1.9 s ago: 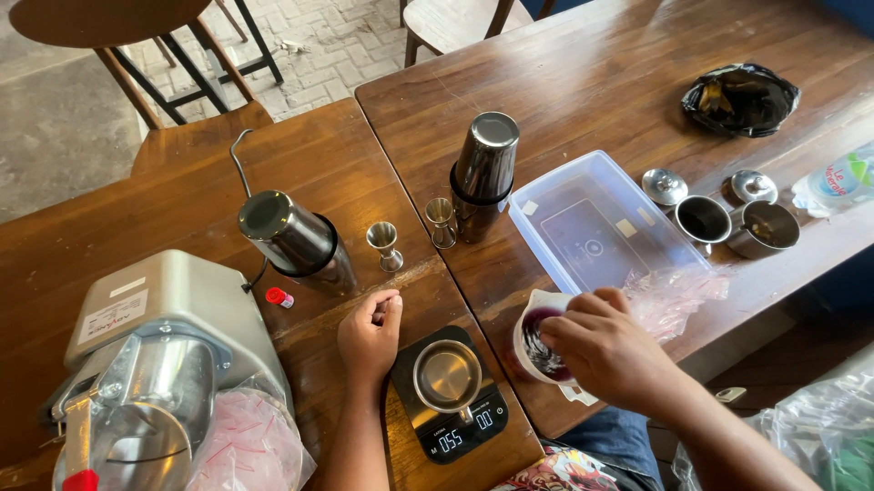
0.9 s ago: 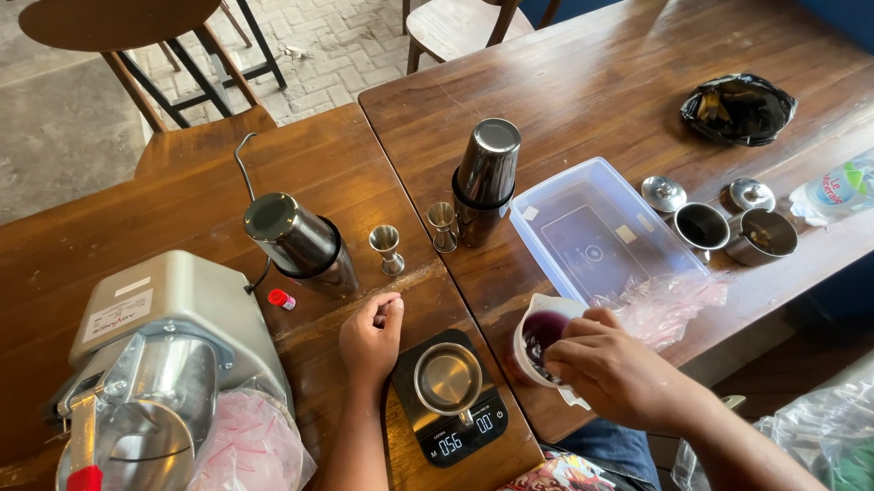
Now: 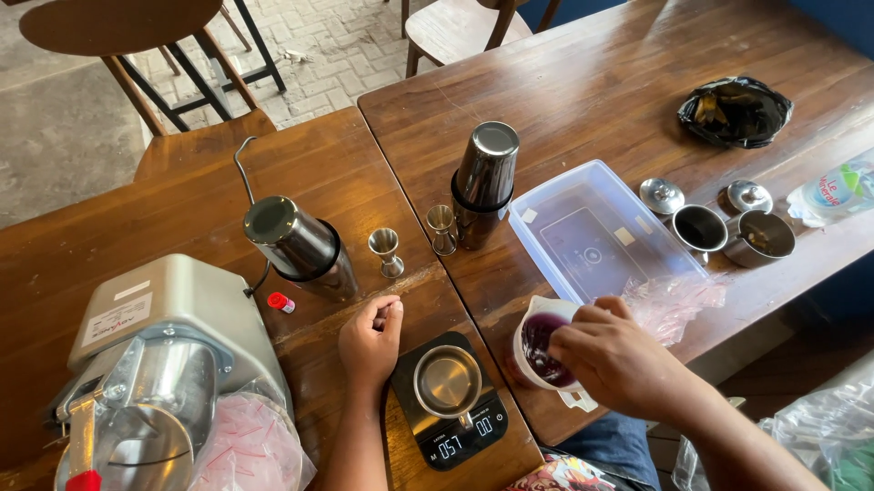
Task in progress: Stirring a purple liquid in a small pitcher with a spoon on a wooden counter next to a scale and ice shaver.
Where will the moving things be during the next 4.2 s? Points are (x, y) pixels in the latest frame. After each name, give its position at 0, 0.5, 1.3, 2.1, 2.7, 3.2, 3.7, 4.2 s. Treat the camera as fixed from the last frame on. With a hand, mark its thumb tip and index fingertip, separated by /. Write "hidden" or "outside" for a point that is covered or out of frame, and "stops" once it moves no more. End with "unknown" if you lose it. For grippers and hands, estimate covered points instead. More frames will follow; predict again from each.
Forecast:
right hand: (560, 352)/(560, 364) (563, 341)/(557, 347) (564, 344)/(563, 356) (559, 354)/(563, 372) (546, 348)/(540, 353) (542, 356)/(536, 359) (539, 367)/(539, 374) (544, 373)/(550, 383)

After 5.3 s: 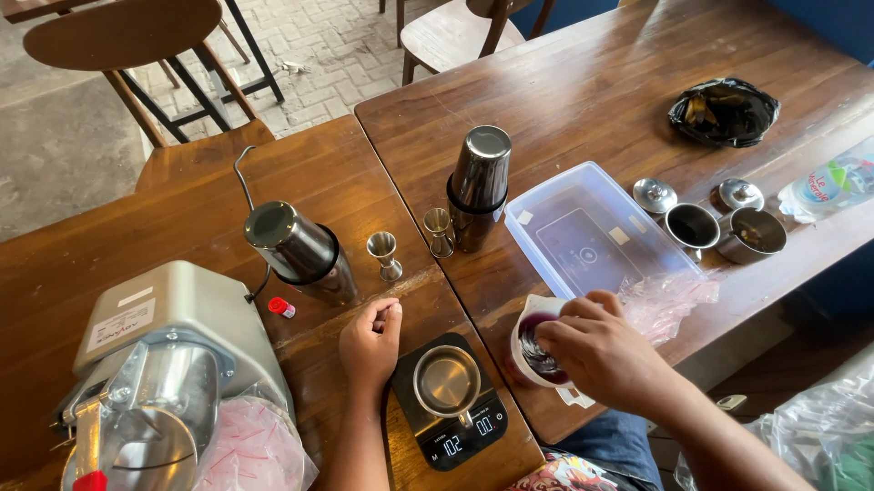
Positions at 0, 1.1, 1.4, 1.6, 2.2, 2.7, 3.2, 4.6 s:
right hand: (547, 342)/(543, 344) (563, 351)/(557, 356) (554, 365)/(557, 379) (563, 342)/(559, 346) (543, 355)/(537, 355) (547, 368)/(541, 371) (548, 365)/(557, 381) (556, 351)/(563, 368)

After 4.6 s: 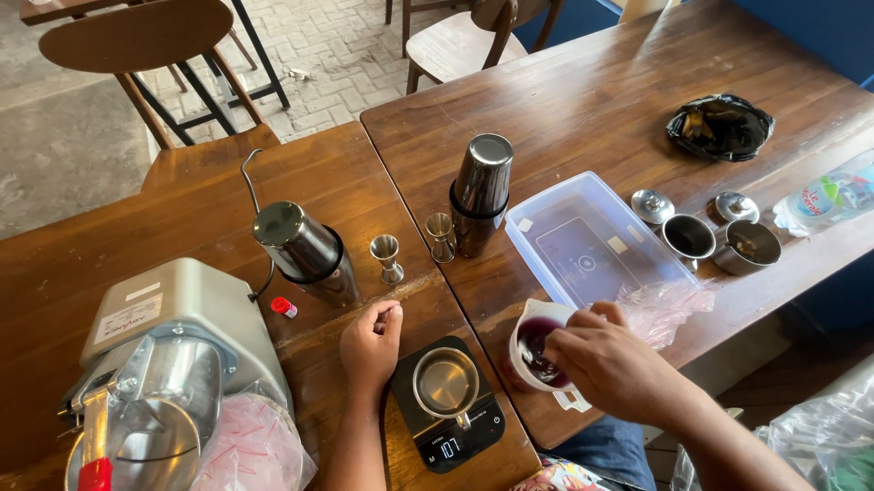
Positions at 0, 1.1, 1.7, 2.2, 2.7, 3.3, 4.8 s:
metal spoon: (545, 353) (534, 359) (544, 353) (541, 350) (543, 353) (539, 363) (578, 349)
right hand: (553, 354)/(559, 371) (541, 358)/(535, 359) (563, 354)/(558, 356) (557, 341)/(548, 344) (554, 348)/(549, 343) (547, 360)/(539, 363) (591, 335)/(587, 308)

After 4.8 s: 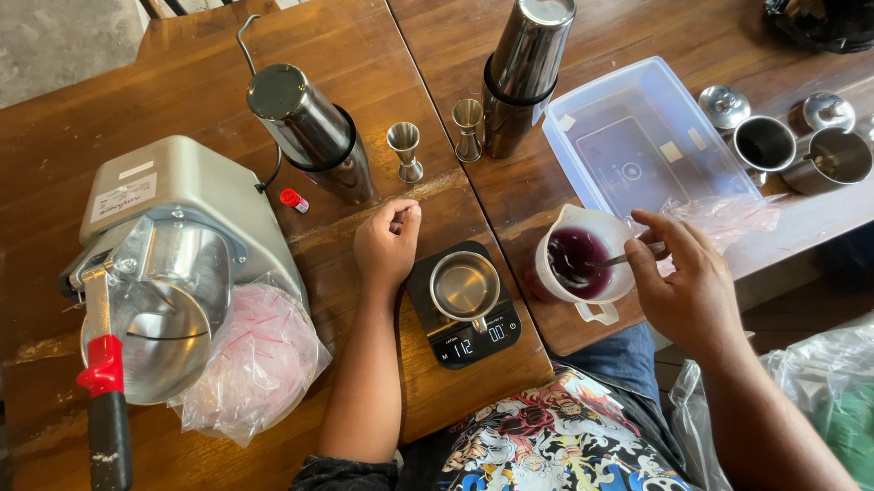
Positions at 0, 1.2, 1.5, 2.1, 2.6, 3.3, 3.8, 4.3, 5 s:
metal spoon: (613, 261) (617, 235) stops
right hand: (633, 246)/(632, 217) (524, 379)/(548, 367) (518, 393)/(554, 371) (518, 394)/(553, 370) (518, 395)/(552, 370) (513, 393)/(552, 374) (529, 403)/(562, 402) (515, 397)/(530, 381) (574, 441)/(555, 422)

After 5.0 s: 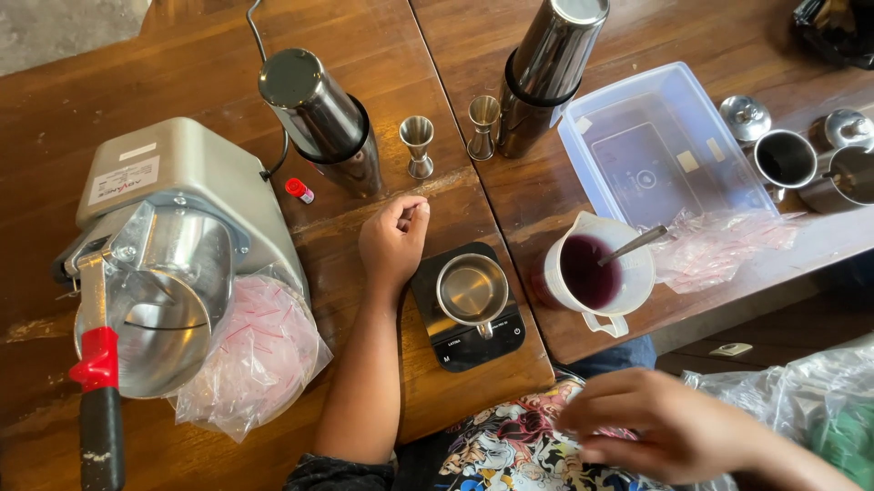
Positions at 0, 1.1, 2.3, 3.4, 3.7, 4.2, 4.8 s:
metal spoon: (631, 245) hidden (595, 278) (587, 266) (583, 274) (585, 287) (587, 277)
left hand: (423, 208)/(427, 208) (422, 208)/(425, 208) (431, 232)/(430, 255) (417, 237)/(421, 253) (410, 240)/(414, 262) (413, 215)/(417, 212) (416, 211)/(419, 211)
right hand: (581, 460)/(560, 438) (594, 278)/(583, 278) (617, 273)/(612, 270) (604, 266)/(602, 264) (604, 278)/(600, 272) (605, 289)/(600, 292) (610, 275)/(604, 278)

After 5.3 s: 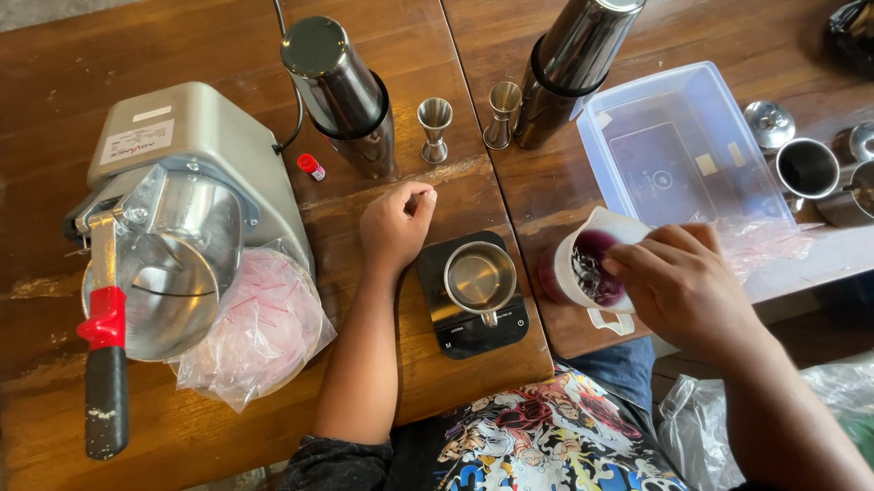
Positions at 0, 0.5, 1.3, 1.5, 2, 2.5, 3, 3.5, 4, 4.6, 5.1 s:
left hand: (429, 195)/(431, 195) (429, 195)/(431, 196) (426, 194)/(433, 196) (427, 206)/(441, 214) (426, 227)/(425, 245) (425, 243)/(426, 251) (447, 205)/(443, 208) stops
right hand: (623, 266)/(612, 269) (608, 267)/(608, 270) (618, 276)/(620, 278) (607, 274)/(605, 273) (608, 270)/(606, 266) (609, 266)/(608, 266) (600, 280)/(594, 276) (604, 282)/(604, 292) (614, 286)/(620, 300) (621, 262)/(612, 267) (602, 279)/(597, 276)

